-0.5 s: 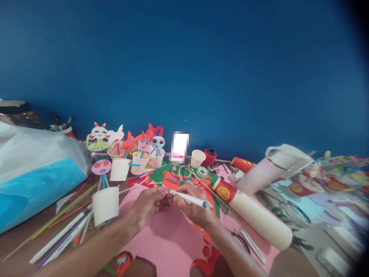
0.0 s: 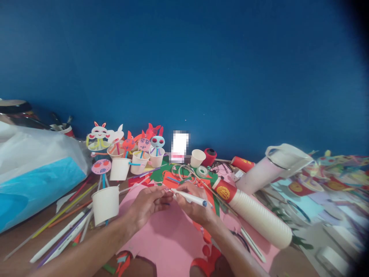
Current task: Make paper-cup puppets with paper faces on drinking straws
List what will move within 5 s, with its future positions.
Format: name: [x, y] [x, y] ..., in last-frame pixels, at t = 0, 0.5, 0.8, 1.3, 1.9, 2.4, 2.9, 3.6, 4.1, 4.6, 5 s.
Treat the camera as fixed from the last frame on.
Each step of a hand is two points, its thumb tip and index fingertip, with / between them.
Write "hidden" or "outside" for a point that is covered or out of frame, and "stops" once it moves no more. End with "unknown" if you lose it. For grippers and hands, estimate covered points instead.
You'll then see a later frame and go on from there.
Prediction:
white marker pen: [191, 198] [199, 194] [183, 190] [187, 199] [175, 193] [155, 171] [161, 179] [166, 186] [181, 199] stops
dark blue marker cap: hidden [167, 206] [167, 206] [167, 206] [167, 206] [167, 206] [167, 206] [188, 192] [204, 181] [199, 182] [197, 183]
left hand: [167, 192]/[170, 190] [164, 187]/[165, 186] [163, 186]/[165, 184] [171, 195]/[171, 194] [177, 201]/[178, 204] [157, 176]/[158, 176] [162, 183]/[164, 183] [169, 191]/[171, 190] [175, 209]/[175, 215] stops
right hand: [180, 194]/[178, 195] [187, 186]/[183, 182] [181, 202]/[184, 174] [187, 196]/[185, 189] [188, 191]/[183, 182] [182, 203]/[183, 205] [189, 202]/[191, 204] [170, 204]/[167, 205] [205, 177]/[203, 179] [202, 180]/[199, 181] [200, 181]/[197, 182]

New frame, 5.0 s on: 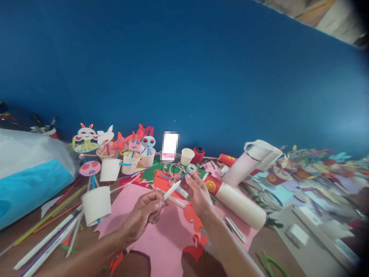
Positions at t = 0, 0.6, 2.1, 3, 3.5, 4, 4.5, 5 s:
white marker pen: [170, 192] [166, 193] [171, 221] stops
dark blue marker cap: [184, 176] [178, 181] [161, 202] stops
white glue stick: [180, 188] [180, 188] [180, 188] [180, 188] [180, 188] [180, 188] [182, 183] [172, 186]
small pink paper cutout: hidden hidden [162, 194] hidden hidden [159, 187] [159, 187] [163, 190]
left hand: [163, 201]/[163, 206] [161, 200]/[160, 206] [164, 187]/[167, 192] [164, 192]/[168, 192] [164, 191]/[165, 194] [160, 185]/[161, 187] [160, 186]/[162, 188] [162, 188]/[165, 192]
right hand: [187, 175]/[185, 176] [178, 182]/[175, 181] [166, 192]/[165, 194] [173, 190]/[171, 193] [168, 196]/[166, 197] [202, 172]/[199, 171] [185, 188]/[184, 187] [173, 192]/[171, 189]

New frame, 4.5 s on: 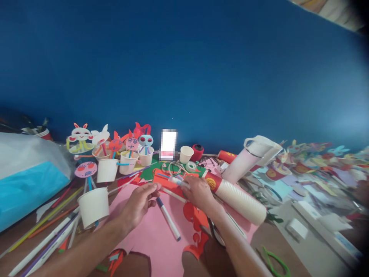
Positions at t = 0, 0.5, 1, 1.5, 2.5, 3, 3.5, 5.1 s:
white glue stick: [180, 183] [169, 188] [165, 185] [162, 184] [170, 177] [171, 179] [165, 181] [156, 188]
right hand: [184, 186]/[184, 185] [172, 192]/[170, 188] [171, 193]/[167, 182] [168, 192]/[167, 192] [176, 182]/[175, 185] [175, 182]/[168, 185] [171, 186]/[169, 190] [170, 189]/[161, 207]

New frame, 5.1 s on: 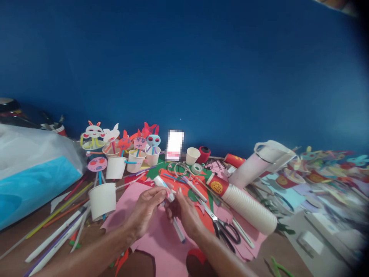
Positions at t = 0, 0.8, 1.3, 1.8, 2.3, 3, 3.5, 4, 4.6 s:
white glue stick: [164, 189] [164, 187] [196, 170] [194, 179] [180, 192] [179, 194] [182, 191] [180, 193] [176, 195]
left hand: [167, 191]/[170, 197] [168, 192]/[170, 198] [169, 191]/[172, 197] [167, 191]/[170, 191] [167, 194]/[171, 189] [167, 200]/[175, 190] [167, 201]/[175, 192] [166, 198]/[174, 189] [166, 197]/[175, 188]
right hand: [177, 190]/[168, 207] [171, 194]/[168, 197] [202, 174]/[200, 175] [200, 176]/[197, 177] [182, 197]/[179, 188] [180, 200]/[175, 188] [182, 197]/[179, 187] [181, 199]/[176, 188] [180, 199]/[175, 191]

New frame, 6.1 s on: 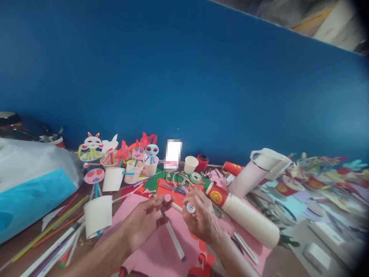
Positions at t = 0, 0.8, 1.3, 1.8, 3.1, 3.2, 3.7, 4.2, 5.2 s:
white glue stick: [191, 207] [190, 208] [169, 183] hidden [151, 183] stops
small pink paper cutout: [168, 198] [161, 206] hidden hidden hidden hidden hidden hidden hidden
left hand: [161, 203]/[165, 199] [156, 209]/[166, 206] [133, 185]/[134, 191] [136, 184]/[143, 185] [137, 184]/[143, 175] [137, 184]/[143, 174] [137, 186]/[145, 173] [136, 188]/[145, 172] [137, 186]/[145, 176]
right hand: [187, 207]/[182, 207] [178, 204]/[175, 205] [159, 180]/[160, 182] unknown

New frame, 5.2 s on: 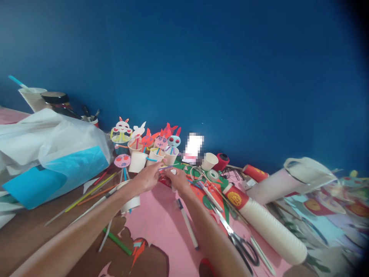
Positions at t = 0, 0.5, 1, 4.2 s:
white glue stick: [174, 174] [191, 176] hidden [227, 198]
left hand: [160, 171]/[166, 164] [158, 168]/[165, 159] [184, 193]/[187, 199] unknown
right hand: [165, 169]/[165, 176] [191, 161]/[185, 165] unknown

